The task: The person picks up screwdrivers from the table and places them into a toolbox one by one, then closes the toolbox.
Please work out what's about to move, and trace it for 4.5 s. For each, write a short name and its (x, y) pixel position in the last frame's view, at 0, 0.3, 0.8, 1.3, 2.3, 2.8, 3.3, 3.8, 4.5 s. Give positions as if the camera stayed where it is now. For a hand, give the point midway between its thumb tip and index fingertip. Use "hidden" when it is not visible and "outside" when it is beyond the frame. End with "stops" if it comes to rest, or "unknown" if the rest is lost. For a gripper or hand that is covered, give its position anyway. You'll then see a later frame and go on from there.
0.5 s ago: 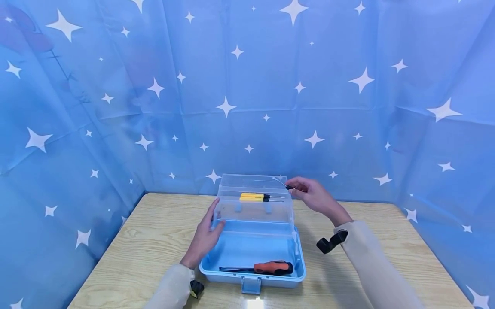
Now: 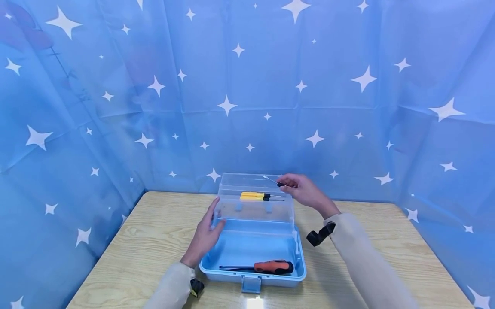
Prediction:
small yellow-handled screwdriver: (280, 184) (275, 184) (269, 184) (265, 183) (261, 187) (261, 187) (261, 188) stops
right hand: (284, 185) (280, 185) (273, 185) (269, 184) (264, 189) stops

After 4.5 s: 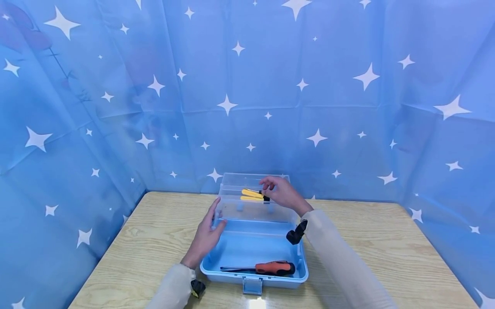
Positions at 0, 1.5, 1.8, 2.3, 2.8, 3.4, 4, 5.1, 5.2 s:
small yellow-handled screwdriver: (261, 191) (271, 195) stops
blue toolbox with clear lid: (254, 237) (254, 237) (254, 237) (254, 235) (254, 235) (255, 232) (259, 226) (264, 223) (263, 223)
left hand: (228, 208) (211, 192) (212, 188) (212, 185) (212, 182) (212, 178) unknown
right hand: (266, 189) (303, 191) (304, 195) (304, 196) (305, 192) (304, 186) (310, 178) (321, 180) (321, 180)

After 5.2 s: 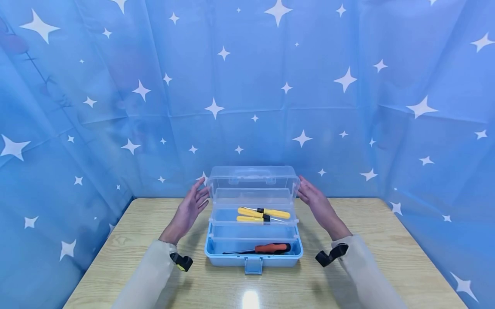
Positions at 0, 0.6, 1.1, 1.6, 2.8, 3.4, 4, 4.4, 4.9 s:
blue toolbox with clear lid: (254, 222) (254, 227) (255, 231) stops
left hand: (204, 183) (206, 188) (211, 199) (209, 207) (208, 222) (210, 223) (217, 219) (232, 210) (249, 214)
right hand: (307, 179) (307, 187) (309, 203) (309, 212) (307, 232) (306, 234) (300, 232) (279, 237) (254, 252)

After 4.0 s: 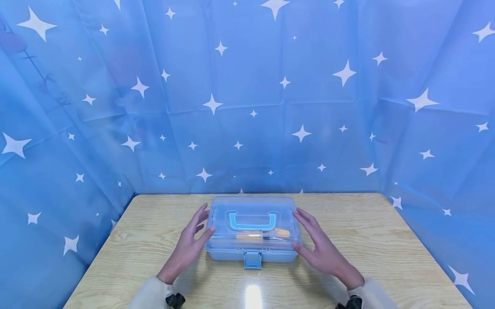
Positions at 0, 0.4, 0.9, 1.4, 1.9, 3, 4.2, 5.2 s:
left hand: (216, 215) (231, 205) (247, 209) unknown
right hand: (299, 227) (277, 232) (253, 247) (249, 269) (251, 273) (253, 256) (253, 255) (255, 259)

